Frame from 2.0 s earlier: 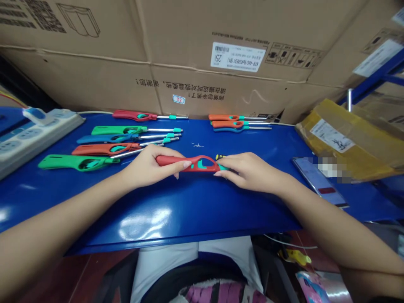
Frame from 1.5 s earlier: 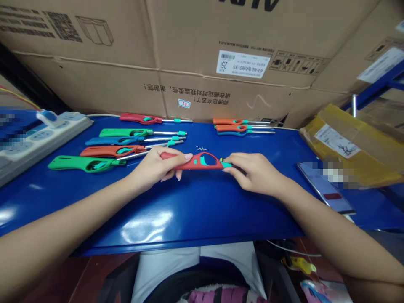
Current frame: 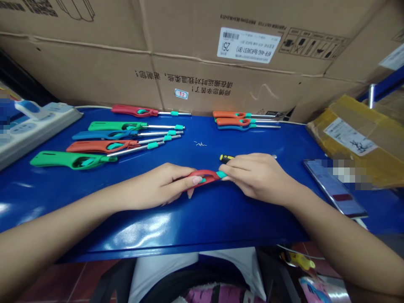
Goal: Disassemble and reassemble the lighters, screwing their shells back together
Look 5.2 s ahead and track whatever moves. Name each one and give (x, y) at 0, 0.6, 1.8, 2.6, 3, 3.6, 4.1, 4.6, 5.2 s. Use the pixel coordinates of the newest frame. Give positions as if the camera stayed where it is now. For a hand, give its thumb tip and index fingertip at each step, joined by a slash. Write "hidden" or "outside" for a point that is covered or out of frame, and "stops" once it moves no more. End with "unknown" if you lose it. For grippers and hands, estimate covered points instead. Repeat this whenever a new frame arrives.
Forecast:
red utility lighter: (203, 177) (198, 187) (208, 169) (213, 174) (218, 178) (217, 177) (219, 175) (224, 177) (225, 181)
black and yellow screwdriver: (227, 158) (227, 158) (227, 158) (230, 158) (238, 148) (236, 142) (235, 143) (252, 134) (251, 142)
tiny silver screw: hidden hidden hidden hidden hidden hidden hidden (210, 140) (208, 168)
left hand: (204, 179)/(193, 197) (206, 180)/(189, 205) (197, 167)/(191, 175) (196, 161)/(188, 176) (199, 179)/(201, 164) (193, 181)/(197, 170) (199, 188)/(200, 172) (204, 191)/(204, 174) (203, 172)/(196, 164)
right hand: (229, 175)/(220, 172) (221, 184)/(217, 184) (231, 169)/(229, 166) (227, 158)/(231, 163) (231, 153)/(233, 145) (235, 147)/(231, 139) (235, 148)/(231, 139) (249, 134)/(250, 129) (260, 128)/(256, 133)

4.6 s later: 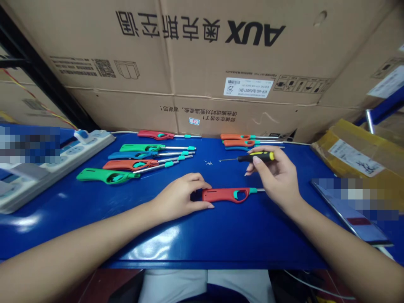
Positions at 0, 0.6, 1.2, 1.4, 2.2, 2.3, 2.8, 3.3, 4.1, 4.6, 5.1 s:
red utility lighter: (232, 194) (233, 198) (233, 198) (233, 198) (233, 198) (233, 198) (233, 198) (233, 198) (233, 198) (233, 198) (239, 205)
black and yellow screwdriver: (254, 157) (254, 164) (248, 169) (247, 169) (238, 173) (238, 174) (238, 173) (237, 174) (236, 173) (265, 155) (262, 181)
tiny silver screw: (220, 162) (218, 186) (209, 191) (209, 191) (200, 166) (199, 165) (199, 165) (199, 165) (199, 161) (216, 168) (216, 202)
left hand: (214, 208)/(214, 192) (214, 189)/(207, 182) (212, 194)/(212, 196) (212, 194)/(212, 197) (192, 163)/(198, 161) (192, 163)/(199, 162) (193, 162)/(198, 162) (194, 162)/(199, 161) (195, 162)/(201, 157) (214, 211)/(219, 187) (220, 220)/(225, 203)
right hand: (252, 158)/(253, 153) (261, 152)/(259, 156) (257, 158)/(252, 161) (255, 158)/(252, 161) (235, 175)/(244, 171) (234, 174)/(243, 170) (234, 175)/(243, 171) (234, 177)/(243, 173) (235, 171)/(240, 166) (265, 149)/(273, 145) (253, 181)/(265, 168)

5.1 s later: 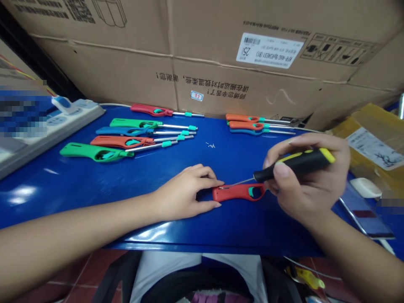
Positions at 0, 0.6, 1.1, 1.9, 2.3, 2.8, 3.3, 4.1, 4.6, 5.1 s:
black and yellow screwdriver: (284, 167) (277, 171) (274, 172) (273, 179) (269, 178) (269, 176) (263, 168) (245, 168) (252, 170) (249, 171)
tiny silver screw: (221, 189) (220, 193) (219, 192) (218, 195) (217, 194) (217, 194) (217, 196) hidden hidden hidden
right hand: (270, 167)/(292, 151) (262, 170)/(280, 152) (258, 173)/(273, 154) (255, 185)/(275, 165) (249, 185)/(271, 165) (254, 178)/(275, 162) (241, 173)/(259, 147) (239, 170)/(236, 151) (247, 168)/(239, 150) (259, 168)/(245, 130)

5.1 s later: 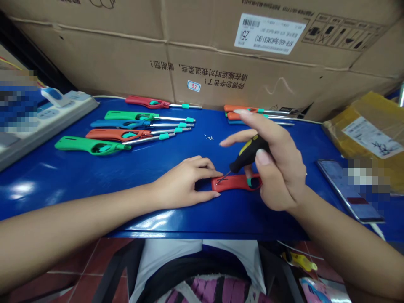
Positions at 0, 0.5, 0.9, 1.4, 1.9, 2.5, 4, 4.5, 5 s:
black and yellow screwdriver: (245, 157) (247, 158) (250, 161) (246, 154) (259, 164) (247, 157) (249, 162) (244, 156) (245, 161)
right hand: (256, 155)/(241, 114) (236, 162)/(237, 130) (235, 164)/(233, 143) (262, 147)/(235, 118) (243, 161)/(234, 150) (243, 157)/(235, 135) (258, 161)/(235, 134) (249, 156)/(235, 128) (248, 161)/(236, 140)

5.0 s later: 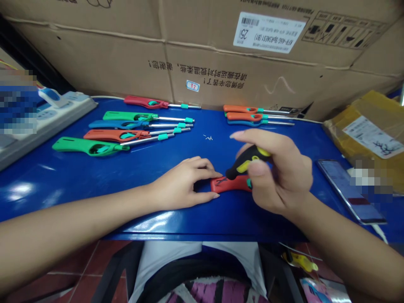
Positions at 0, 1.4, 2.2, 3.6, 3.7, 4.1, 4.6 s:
red utility lighter: (241, 183) (221, 184) (236, 186) (232, 185) (233, 183) (233, 175) (232, 151)
black and yellow screwdriver: (243, 162) (248, 168) (240, 164) (235, 166) (237, 163) (258, 140) (205, 181)
left hand: (218, 196)/(224, 183) (219, 196)/(223, 186) (219, 197)/(221, 186) (212, 193)/(216, 185) (213, 193)/(216, 184) (205, 185)/(210, 175) (203, 156)/(208, 145)
right hand: (246, 163)/(234, 141) (227, 180)/(227, 153) (229, 169)/(227, 148) (235, 179)/(220, 150) (238, 174)/(223, 138) (265, 133)/(261, 99) (210, 188)/(196, 179)

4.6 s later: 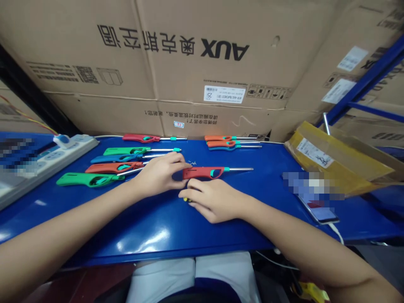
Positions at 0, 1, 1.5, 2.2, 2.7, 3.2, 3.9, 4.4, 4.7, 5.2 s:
red utility lighter: (210, 173) (230, 152) stops
black and yellow screwdriver: (187, 199) (196, 194) hidden hidden (227, 161) stops
green utility lighter: (95, 179) (95, 179) (95, 179) (107, 181) (171, 190) (188, 194) (201, 201) (200, 203) (200, 203) (199, 193)
left hand: (187, 179)/(191, 170) (215, 155)/(213, 151) (170, 145)/(162, 159) (145, 170)/(150, 167) (184, 199)/(193, 185) (181, 201)/(183, 191) (190, 204)/(191, 198) (187, 184)/(190, 179) (190, 208)/(187, 201) (194, 195)/(194, 192)
right hand: (193, 205)/(181, 198) (200, 200)/(192, 194) (220, 175)/(212, 171) (224, 164)/(212, 158) (208, 179)/(205, 172) (219, 201)/(218, 193) (208, 209)/(216, 201) (214, 182)/(216, 180) (207, 212)/(211, 205) (207, 194)/(209, 195)

